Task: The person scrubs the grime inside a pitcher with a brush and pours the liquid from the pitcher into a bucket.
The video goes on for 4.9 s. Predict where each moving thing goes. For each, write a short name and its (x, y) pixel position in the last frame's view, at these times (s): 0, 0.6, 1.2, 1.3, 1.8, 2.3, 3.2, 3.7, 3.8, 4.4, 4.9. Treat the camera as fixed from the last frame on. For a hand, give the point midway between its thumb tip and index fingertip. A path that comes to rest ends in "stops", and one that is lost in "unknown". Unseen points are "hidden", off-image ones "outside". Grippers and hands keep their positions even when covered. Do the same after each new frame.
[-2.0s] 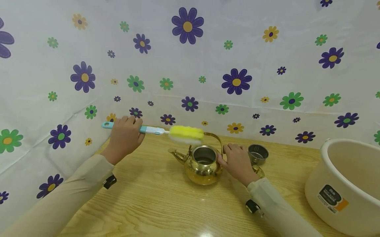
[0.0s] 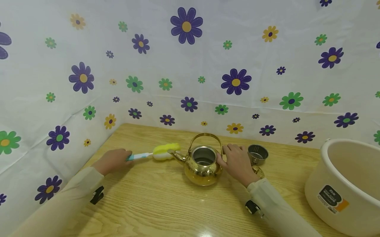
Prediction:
yellow sponge brush with blue handle: (140, 156) (134, 151) (135, 160) (135, 161) (137, 163) stops
gold metal teapot pitcher: (202, 166) (202, 166) (202, 166) (202, 166) (202, 166) (202, 166) (202, 166) (203, 166) (203, 166) (204, 165) (215, 159)
left hand: (129, 158) (123, 156) (125, 165) (126, 166) (138, 154) (161, 148) (171, 152) (178, 158) (178, 158) (180, 155) (187, 150)
right hand: (214, 152) (214, 152) (214, 152) (214, 152) (214, 152) (214, 152) (213, 154) (214, 156) (214, 156) (217, 156) (229, 148)

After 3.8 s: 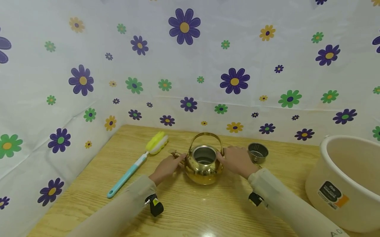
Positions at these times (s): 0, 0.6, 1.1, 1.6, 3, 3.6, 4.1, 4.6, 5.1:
gold metal teapot pitcher: (203, 165) (204, 165) (215, 157) (231, 147) (358, 130) (377, 143) outside outside outside
left hand: (178, 158) (180, 155) (187, 150) (200, 138) (301, 122) (321, 129) (330, 127) (333, 124) (328, 121)
right hand: (214, 155) (217, 155) (229, 147) (247, 139) outside outside outside outside outside

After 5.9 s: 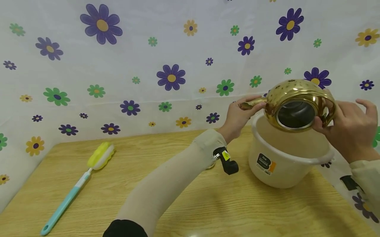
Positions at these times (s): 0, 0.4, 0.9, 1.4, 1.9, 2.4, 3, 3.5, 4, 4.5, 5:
gold metal teapot pitcher: (296, 105) (301, 98) (300, 97) (301, 97) (304, 97) (308, 100) (310, 101) (310, 97) (310, 97) (312, 95) (318, 97)
left hand: (253, 101) (257, 95) (256, 94) (257, 94) (259, 96) (265, 99) (266, 100) (265, 99) (264, 99) (266, 98) (271, 99)
right hand: (309, 107) (313, 100) (309, 105) (306, 104) (310, 106) (313, 110) (315, 111) (316, 108) (318, 107) (320, 107) (322, 108)

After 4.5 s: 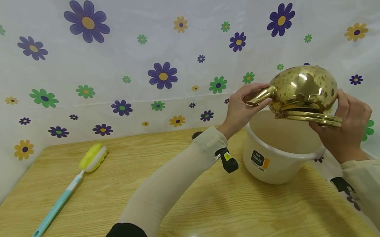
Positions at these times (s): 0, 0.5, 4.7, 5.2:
gold metal teapot pitcher: (303, 92) (308, 93) (312, 104) (314, 106)
left hand: (258, 95) (262, 97) (270, 110) (271, 111)

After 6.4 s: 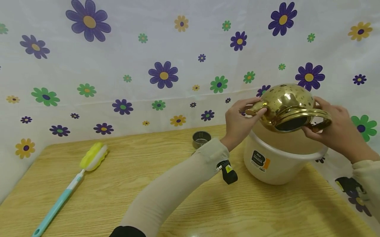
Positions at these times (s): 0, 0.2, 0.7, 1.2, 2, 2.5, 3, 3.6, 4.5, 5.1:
gold metal teapot pitcher: (287, 108) (285, 112) (286, 117) (283, 119) (269, 113) (223, 121) (176, 133) (154, 146) (151, 153) (149, 155)
left hand: (252, 105) (250, 106) (248, 110) (243, 109) (229, 104) (187, 110) (142, 124) (123, 140) (120, 145) (119, 147)
right hand: (292, 114) (291, 115) (291, 107) (292, 111) (285, 107) (240, 111) (191, 124) (167, 136) (161, 143) (159, 144)

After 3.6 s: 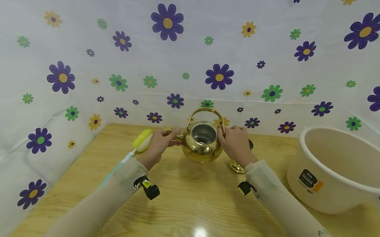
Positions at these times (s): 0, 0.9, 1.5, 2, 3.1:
gold metal teapot pitcher: (202, 142) (195, 148) (193, 150) stops
left hand: (174, 131) (168, 135) (167, 137) (165, 138) (161, 136)
right hand: (215, 135) (206, 140) (203, 141) (202, 141) (200, 132)

